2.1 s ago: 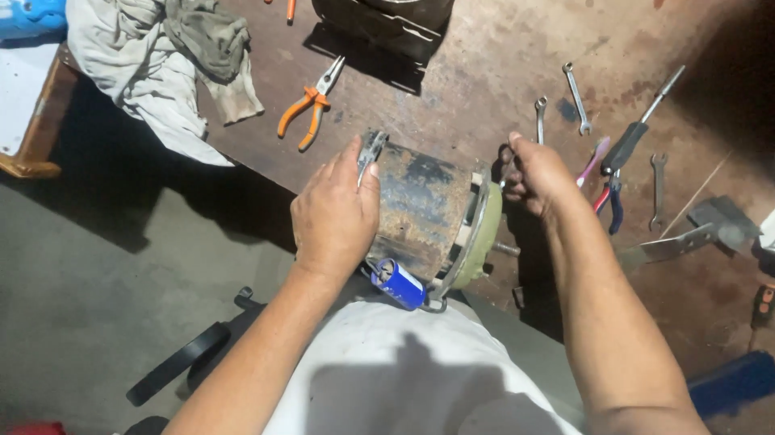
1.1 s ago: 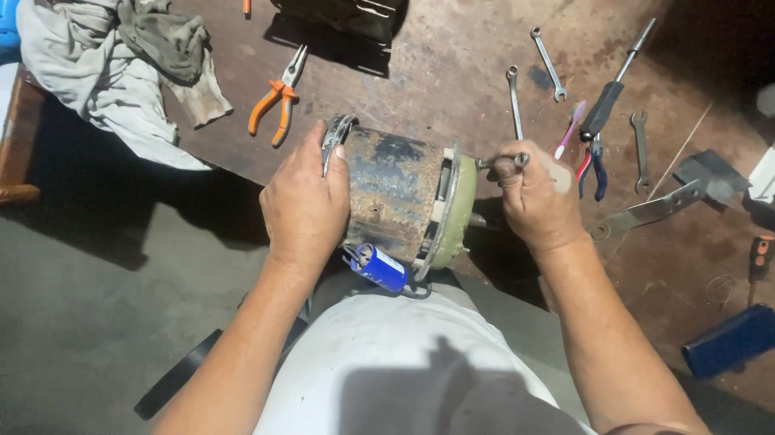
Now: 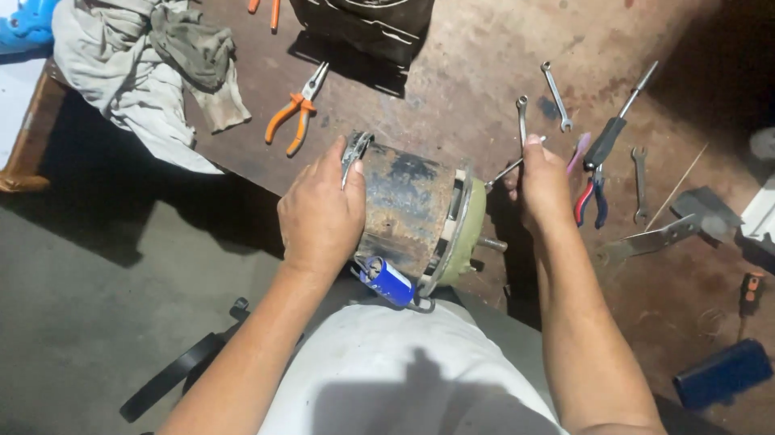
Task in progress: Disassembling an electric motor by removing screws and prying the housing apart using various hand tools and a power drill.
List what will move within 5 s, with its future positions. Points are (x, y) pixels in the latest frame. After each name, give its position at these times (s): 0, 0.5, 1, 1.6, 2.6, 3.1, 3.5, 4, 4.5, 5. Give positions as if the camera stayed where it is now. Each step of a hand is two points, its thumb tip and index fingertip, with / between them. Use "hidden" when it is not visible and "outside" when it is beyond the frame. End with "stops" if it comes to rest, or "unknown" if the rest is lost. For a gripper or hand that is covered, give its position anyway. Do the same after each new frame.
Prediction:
silver offset ring wrench: (515, 164) (512, 185) (505, 200) (510, 181) (513, 177) (496, 162) (525, 160) (519, 186) (511, 177) (506, 168)
right hand: (526, 143)/(510, 163) (517, 172)/(511, 183) (499, 204)/(499, 197) (510, 171)/(507, 182) (515, 166)/(509, 179) (501, 131)/(489, 162) (534, 125)/(520, 145) (529, 174)/(514, 185) (514, 163)/(504, 176) (518, 146)/(509, 167)

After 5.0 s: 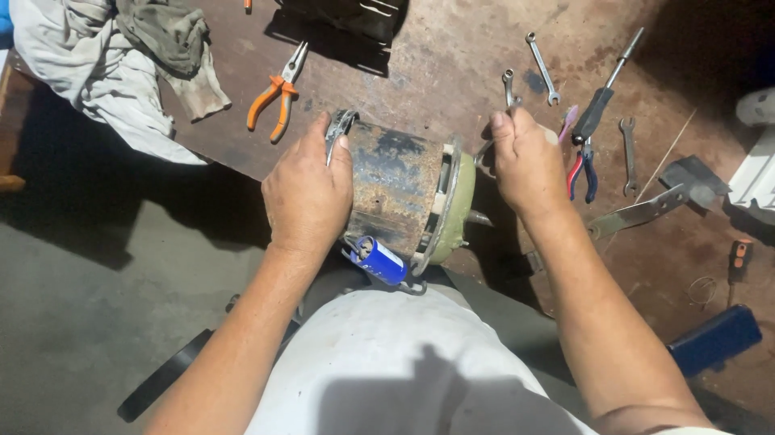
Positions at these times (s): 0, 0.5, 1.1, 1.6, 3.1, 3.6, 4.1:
silver offset ring wrench: (494, 135) (499, 123) (479, 139) (508, 148) (496, 124) (489, 124) (476, 136)
right hand: (505, 111)/(498, 135) (502, 102)/(503, 133) (479, 112)/(474, 134) (518, 133)/(502, 148) (499, 102)/(504, 125) (487, 89)/(481, 120) (475, 107)/(468, 133)

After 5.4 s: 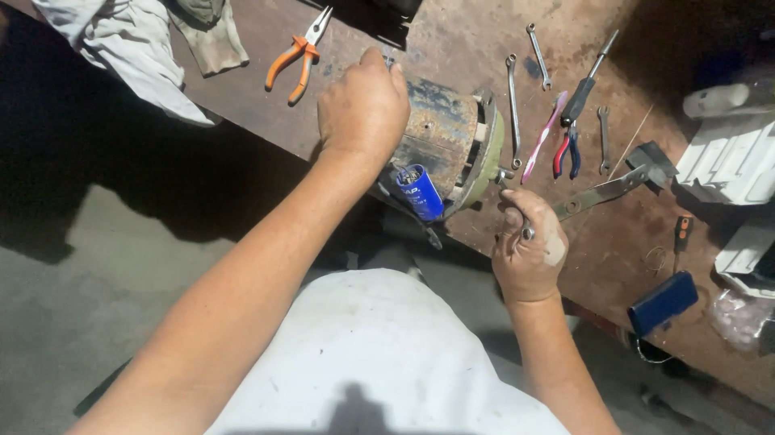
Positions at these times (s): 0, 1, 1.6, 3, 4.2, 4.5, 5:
rusty electric motor with green end cap and blue capacitor: (432, 139) (434, 144) (432, 143) (428, 134) (400, 94) (393, 84) (396, 75)
silver offset ring wrench: (517, 205) (521, 141) (547, 153) (625, 164) (450, 187) (465, 183) (467, 171)
left hand: (397, 68)/(380, 73) (398, 79)/(377, 67) (397, 71)/(379, 73) (393, 56)/(380, 68) (393, 16)/(360, 20) outside/(348, 2) outside
right hand: (515, 212)/(507, 194) (528, 112)/(545, 151) (569, 133)/(541, 154) (645, 149)/(602, 155) (457, 185)/(448, 191) (472, 179)/(462, 192) (475, 171)/(462, 177)

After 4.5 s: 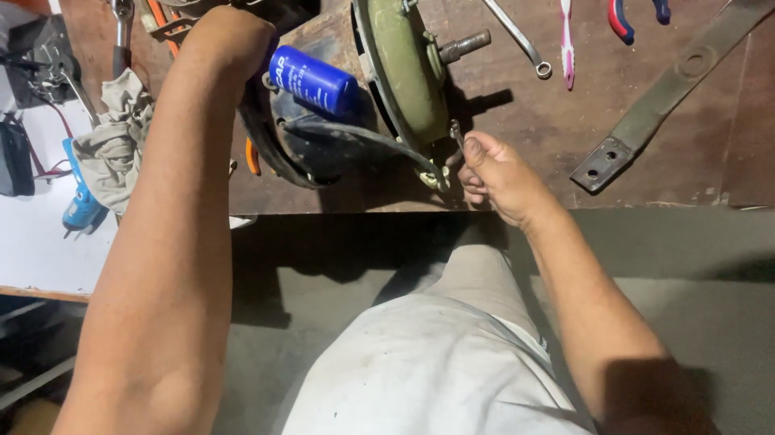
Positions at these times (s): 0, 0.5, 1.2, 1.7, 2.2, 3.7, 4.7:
rusty electric motor with green end cap and blue capacitor: (345, 91) (342, 80) (357, 105) (364, 105) (339, 77) (325, 58) (330, 66)
silver offset ring wrench: (460, 147) (455, 133) (457, 160) (459, 170) (442, 132) (449, 133) (446, 83)
left hand: (236, 67)/(253, 59) (242, 27)/(254, 23) (262, 57)/(269, 65) (266, 57)/(276, 60) (235, 32)/(241, 9) (227, 10)/(241, 20) (239, 19)/(239, 41)
right hand: (465, 139)/(464, 159) (462, 128)/(455, 143) (460, 153)/(453, 181) (462, 166)/(476, 177) (446, 122)/(436, 138) (454, 155)/(439, 119) (447, 62)/(444, 71)

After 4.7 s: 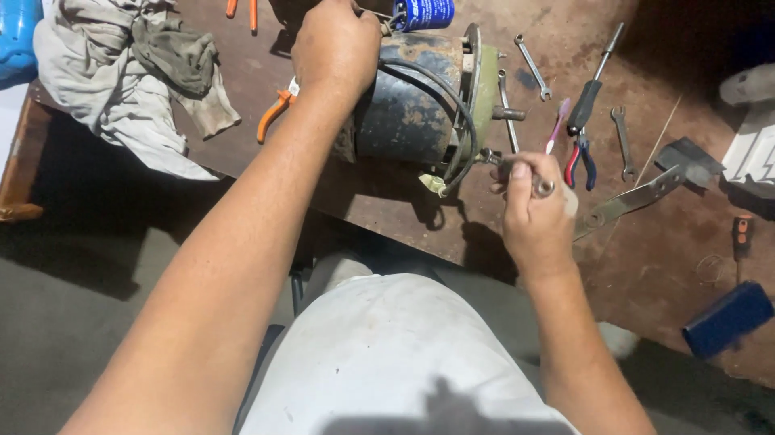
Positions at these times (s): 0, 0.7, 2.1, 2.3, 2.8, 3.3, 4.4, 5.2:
rusty electric motor with green end cap and blue capacitor: (412, 101) (415, 99) (420, 89) stops
silver offset ring wrench: (515, 172) (490, 205) (562, 87) (536, 155) (501, 173) (496, 159) (499, 165) (507, 185)
left hand: (362, 24)/(353, 40) (366, 17)/(357, 30) (358, 15)/(353, 33) (356, 17)/(352, 36) (357, 15)/(352, 34) (353, 19)/(340, 30) (354, 27)/(357, 32) (355, 15)/(351, 33)
right hand: (528, 162)/(513, 162) (489, 213)/(487, 186) (568, 61)/(552, 99) (549, 144)/(526, 160) (505, 161)/(499, 152) (502, 148)/(494, 136) (500, 152)/(482, 171) (505, 158)/(494, 177)

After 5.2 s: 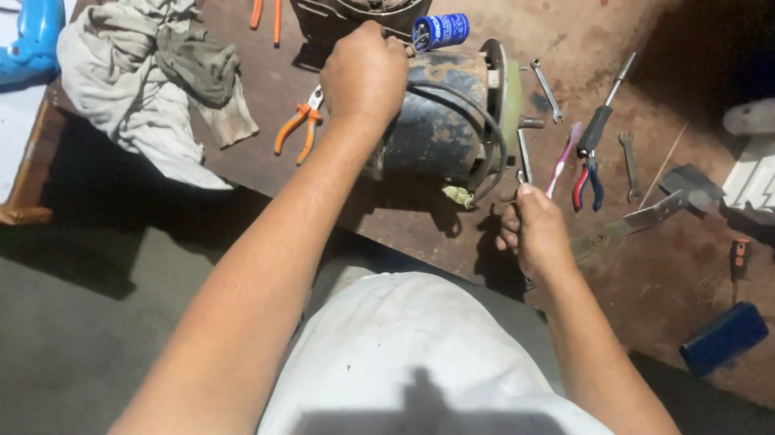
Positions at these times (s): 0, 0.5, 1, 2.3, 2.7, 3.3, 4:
rusty electric motor with green end cap and blue capacitor: (443, 117) (438, 118) (437, 122) (435, 138) (432, 146) (443, 155) (438, 145)
silver offset ring wrench: (523, 211) (501, 192) (501, 203) (532, 171) (531, 175) (525, 183) (540, 180)
left hand: (387, 43)/(381, 58) (387, 44)/(382, 38) (395, 50)/(388, 38) (400, 66)/(393, 46) (398, 75)/(392, 56) (401, 83)/(393, 63) (366, 154)/(360, 117)
right hand: (523, 185)/(511, 203) (509, 184)/(493, 194) (502, 189)/(498, 207) (532, 156)/(516, 162) (515, 172)/(516, 173) (529, 161)/(524, 195) (523, 177)/(526, 178)

